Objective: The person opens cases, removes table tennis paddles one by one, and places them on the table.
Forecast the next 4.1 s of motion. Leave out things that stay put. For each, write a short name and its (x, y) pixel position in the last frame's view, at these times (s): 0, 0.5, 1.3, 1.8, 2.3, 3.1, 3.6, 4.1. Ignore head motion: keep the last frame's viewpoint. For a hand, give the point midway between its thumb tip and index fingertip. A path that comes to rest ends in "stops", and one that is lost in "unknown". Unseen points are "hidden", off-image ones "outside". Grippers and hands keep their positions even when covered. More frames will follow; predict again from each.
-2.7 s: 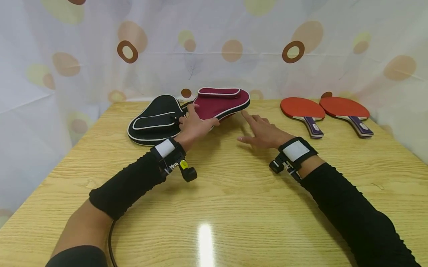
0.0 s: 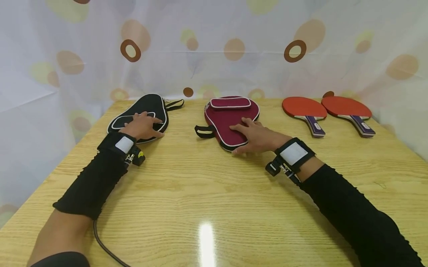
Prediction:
black paddle case: (141, 119) (133, 119) (116, 120) (112, 120) (108, 120) stops
left hand: (169, 128) (160, 128) (142, 128) (137, 129) unknown

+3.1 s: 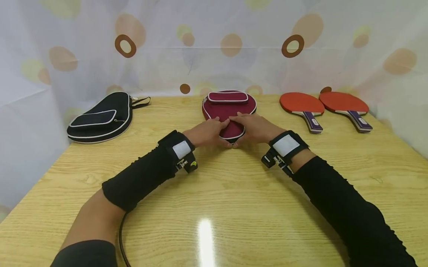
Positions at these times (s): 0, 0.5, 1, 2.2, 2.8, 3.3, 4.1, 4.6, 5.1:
left hand: (235, 133) (233, 128) (234, 129) (233, 129) (233, 133) (235, 138) (237, 140) (239, 143) (241, 152)
right hand: (236, 132) (235, 127) (234, 128) (234, 128) (235, 132) (236, 135) (236, 134) (237, 136) (238, 141)

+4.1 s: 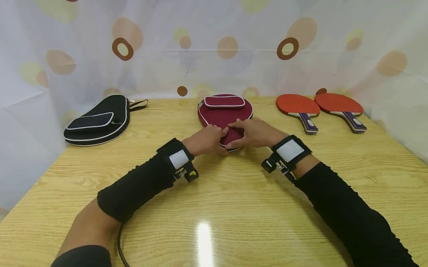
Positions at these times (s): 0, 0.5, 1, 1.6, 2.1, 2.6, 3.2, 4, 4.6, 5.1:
maroon paddle case: (226, 119) (226, 120) (225, 121) (224, 121) (219, 122) (217, 124) (217, 125) stops
left hand: (234, 141) (236, 144) (237, 153) (235, 152) (221, 124) (215, 123) (215, 130) (200, 138) (196, 145) (195, 145)
right hand: (233, 136) (234, 138) (235, 142) (234, 142) (238, 140) (244, 139) (251, 135) (256, 130) (248, 129) (245, 130)

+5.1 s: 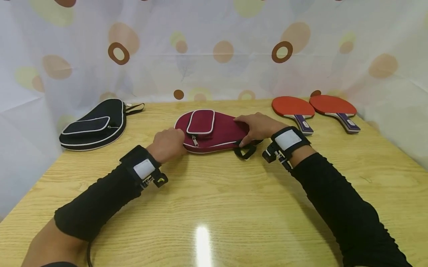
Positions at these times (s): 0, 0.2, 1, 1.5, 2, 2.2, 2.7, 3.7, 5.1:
left hand: (191, 147) (190, 148) (186, 150) (182, 146) (184, 152) (186, 153) (190, 155) (193, 156) (192, 150)
right hand: (241, 132) (242, 132) (243, 132) (245, 131) (246, 129) (247, 128) (231, 123) (203, 134) (222, 136)

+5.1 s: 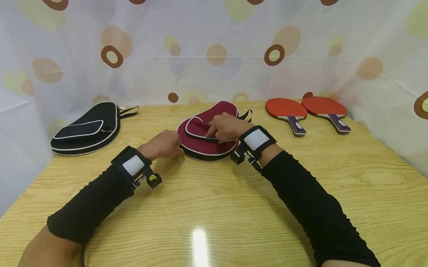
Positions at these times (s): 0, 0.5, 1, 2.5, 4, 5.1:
maroon paddle case: (211, 131) (213, 132) (212, 132) (214, 137) (213, 137) (215, 141)
right hand: (217, 138) (223, 134) (215, 131) (227, 131) (217, 135) (217, 134)

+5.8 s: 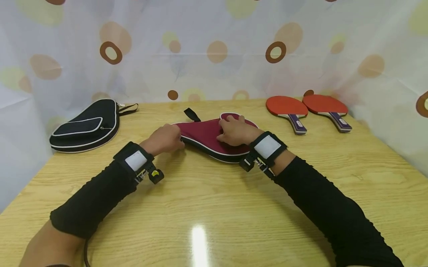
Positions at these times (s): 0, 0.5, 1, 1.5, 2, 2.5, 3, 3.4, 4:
right hand: (223, 135) (226, 135) (229, 133) (234, 131) (239, 133) (235, 129) (237, 128) stops

